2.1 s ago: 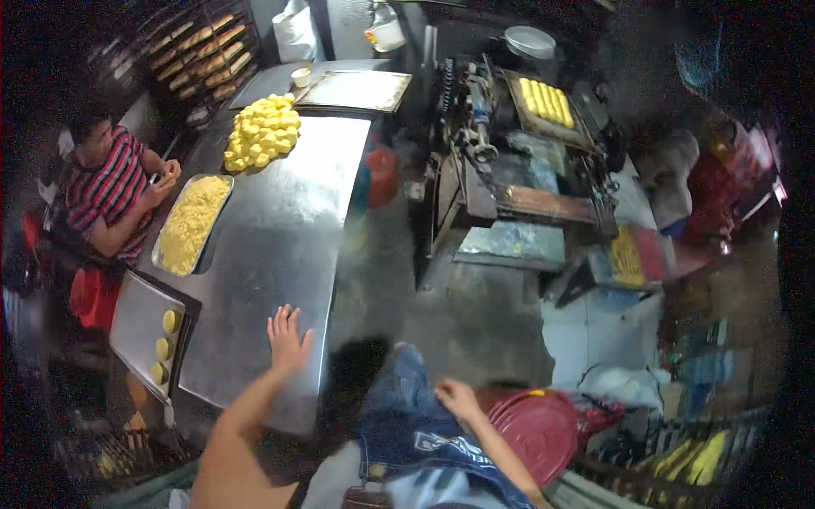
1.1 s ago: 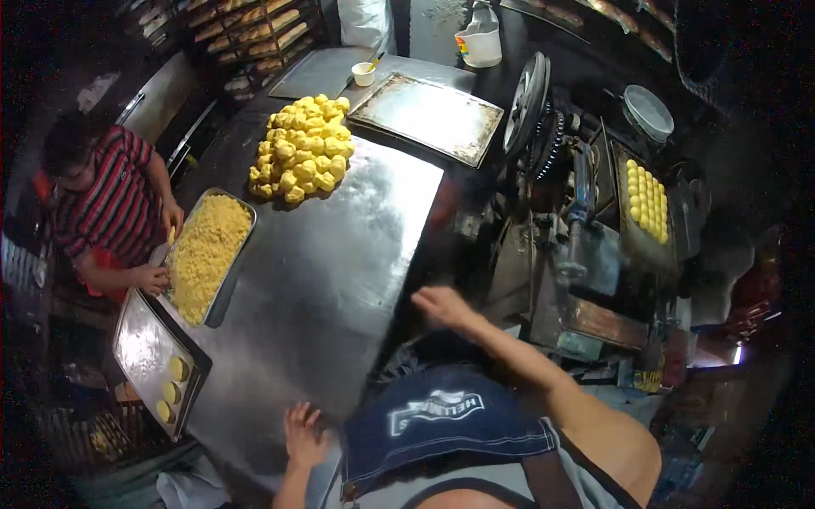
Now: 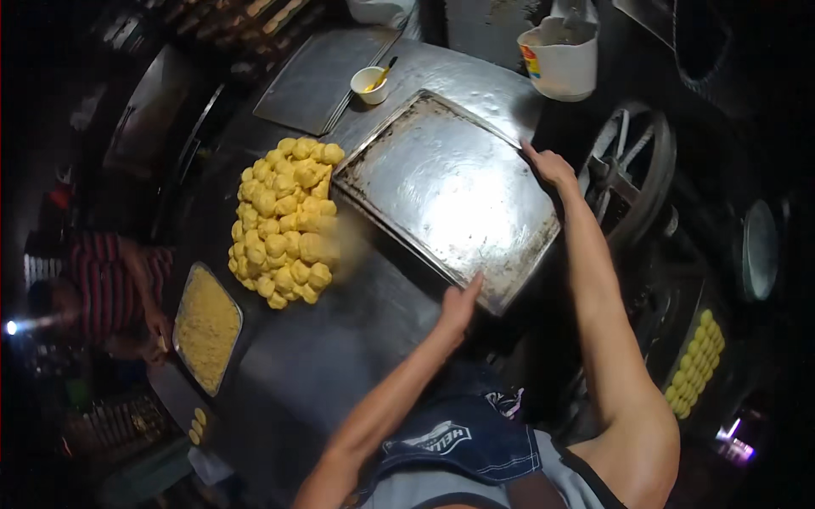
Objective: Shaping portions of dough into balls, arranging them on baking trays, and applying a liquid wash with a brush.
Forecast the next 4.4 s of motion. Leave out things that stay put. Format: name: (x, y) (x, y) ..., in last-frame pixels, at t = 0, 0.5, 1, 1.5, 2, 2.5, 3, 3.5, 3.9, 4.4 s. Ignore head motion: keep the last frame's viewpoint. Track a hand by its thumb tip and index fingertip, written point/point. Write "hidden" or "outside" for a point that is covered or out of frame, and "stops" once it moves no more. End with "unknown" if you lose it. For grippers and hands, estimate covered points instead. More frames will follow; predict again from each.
stack of empty metal baking trays: (446, 197) (422, 271) (322, 376) (293, 430) (258, 443) stops
baking tray of dough balls: (691, 369) (691, 369) (691, 369) (691, 369) (691, 369) (691, 369) (671, 374) (649, 452) (514, 489) (265, 479)
left hand: (481, 270)/(478, 292) (414, 370)/(402, 378) (336, 476)/(348, 470) (300, 502)/(319, 500) (271, 490)/(272, 478) (377, 489)/(373, 481) (472, 499)/(475, 486) (405, 491)/(401, 479) (380, 497)/(379, 487) outside/(343, 503)
right hand: (524, 148)/(537, 158) (546, 267)/(545, 250) (442, 353)/(456, 314) (344, 406)/(329, 392) outside/(270, 494) (508, 457)/(511, 446) (645, 407)/(648, 400) (631, 483)/(636, 477) outside (325, 500)/(318, 490)

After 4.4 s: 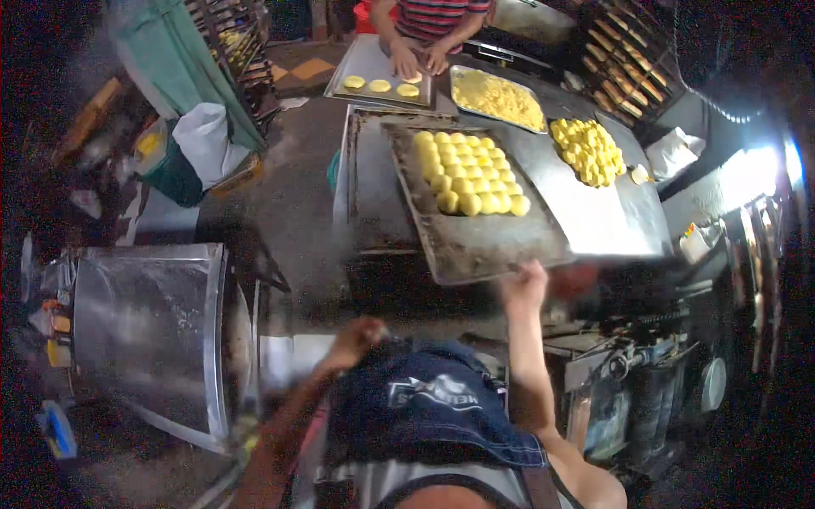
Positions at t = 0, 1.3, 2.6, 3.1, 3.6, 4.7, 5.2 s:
baking tray of dough balls: (476, 193) (414, 180) stops
small white cup of yellow wash: (639, 174) (639, 174) (639, 174) (641, 180) (625, 175) (485, 214) (468, 187)
pastry brush with yellow and black handle: hidden (654, 177) (654, 177) (650, 184) (638, 172) (522, 184) (519, 147)
left hand: (380, 332)/(384, 325) (329, 213)/(321, 206) (529, 217)/(521, 193) (533, 216)/(523, 194) (560, 208)/(550, 177) (494, 233)/(451, 199) (480, 203)/(442, 175)
right hand: (529, 267)/(528, 253) (467, 212)/(472, 205) (627, 199)/(635, 199) (634, 190)/(637, 189) (622, 194)/(623, 189) (488, 197)/(484, 192) (493, 163)/(489, 163)

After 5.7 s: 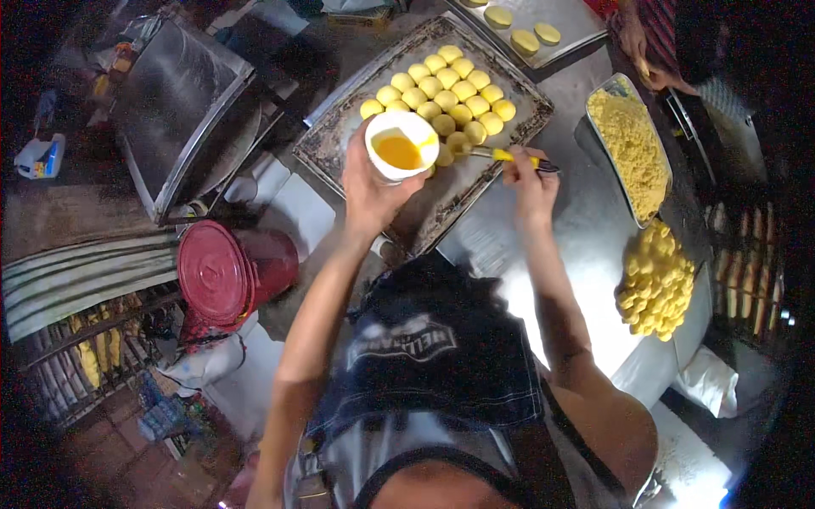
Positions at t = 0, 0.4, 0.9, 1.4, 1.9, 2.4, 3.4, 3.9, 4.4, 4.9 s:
small white cup of yellow wash: (401, 145) (366, 168) (357, 175) (350, 174) (378, 162) (368, 146) (347, 183) (353, 182) (353, 176) (339, 141)
pastry brush with yellow and black handle: (512, 158) (488, 160) (469, 170) (478, 122) (470, 117) (463, 101) (490, 93) (407, 126) (420, 135) (427, 101)
left hand: (424, 175)/(376, 122) (391, 194)/(341, 152) (382, 201)/(331, 164) (381, 202)/(330, 165) (397, 198)/(356, 148) (394, 180)/(351, 134) (379, 211)/(333, 169) (382, 210)/(336, 168) (381, 203)/(339, 160) (372, 167)/(324, 129)
right hand: (516, 150)/(513, 152) (488, 162)/(490, 154) (483, 167)/(484, 159) (473, 133)/(475, 124) (465, 127)/(467, 122) (467, 107)/(468, 108) (486, 97)/(486, 92) (422, 121)/(428, 122) (428, 130)/(430, 128) (444, 102)/(442, 103)

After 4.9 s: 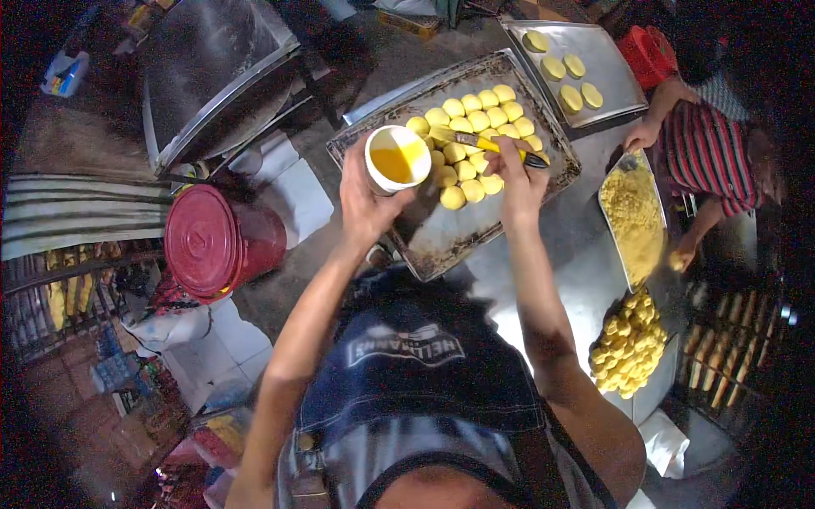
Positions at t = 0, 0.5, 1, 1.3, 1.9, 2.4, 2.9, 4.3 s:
small white cup of yellow wash: (397, 159) (378, 186) (386, 192) (396, 191) (446, 146) (433, 157) (426, 172) (473, 163)
pastry brush with yellow and black handle: (489, 145) (482, 124) (479, 105) (494, 100) (492, 160) (519, 119) (535, 97) (506, 186)
left hand: (411, 188)/(374, 137) (396, 213)/(354, 166) (400, 222)/(361, 173) (409, 223)/(371, 170) (451, 178)/(428, 118) (444, 185)/(415, 127) (435, 200)/(407, 145) (477, 193)/(463, 133)
right hand: (496, 145)/(492, 145) (463, 124)/(465, 121) (475, 108)/(483, 112) (492, 101)/(496, 106) (485, 158)/(487, 155) (521, 114)/(524, 114) (529, 91)/(533, 98) (506, 180)/(509, 176)

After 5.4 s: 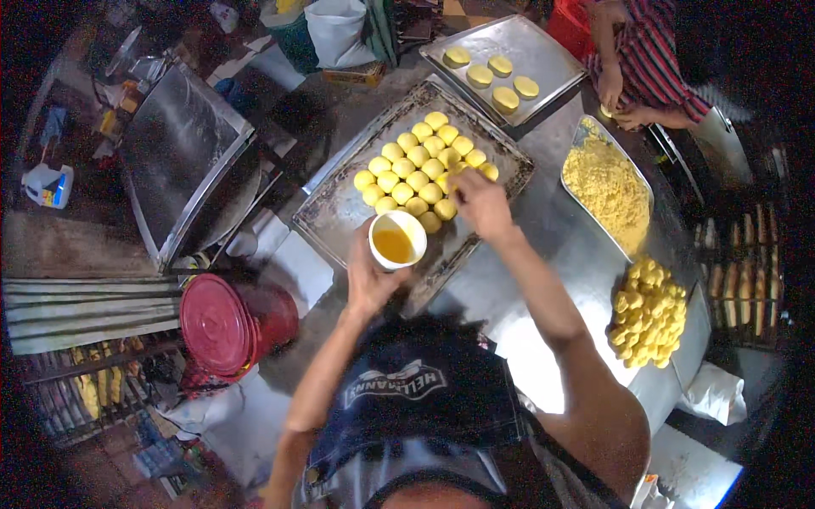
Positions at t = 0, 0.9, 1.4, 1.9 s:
small white cup of yellow wash: (396, 241) (392, 256) (385, 264) (382, 264)
pastry brush with yellow and black handle: (456, 182) (520, 162) (487, 161) (467, 214)
left hand: (408, 263)/(376, 217) (406, 279)/(375, 235) (399, 288)/(364, 243) (394, 289)/(362, 246)
right hand: (465, 184)/(462, 173) (512, 166)/(514, 164) (491, 160)/(492, 152) (474, 222)/(472, 211)

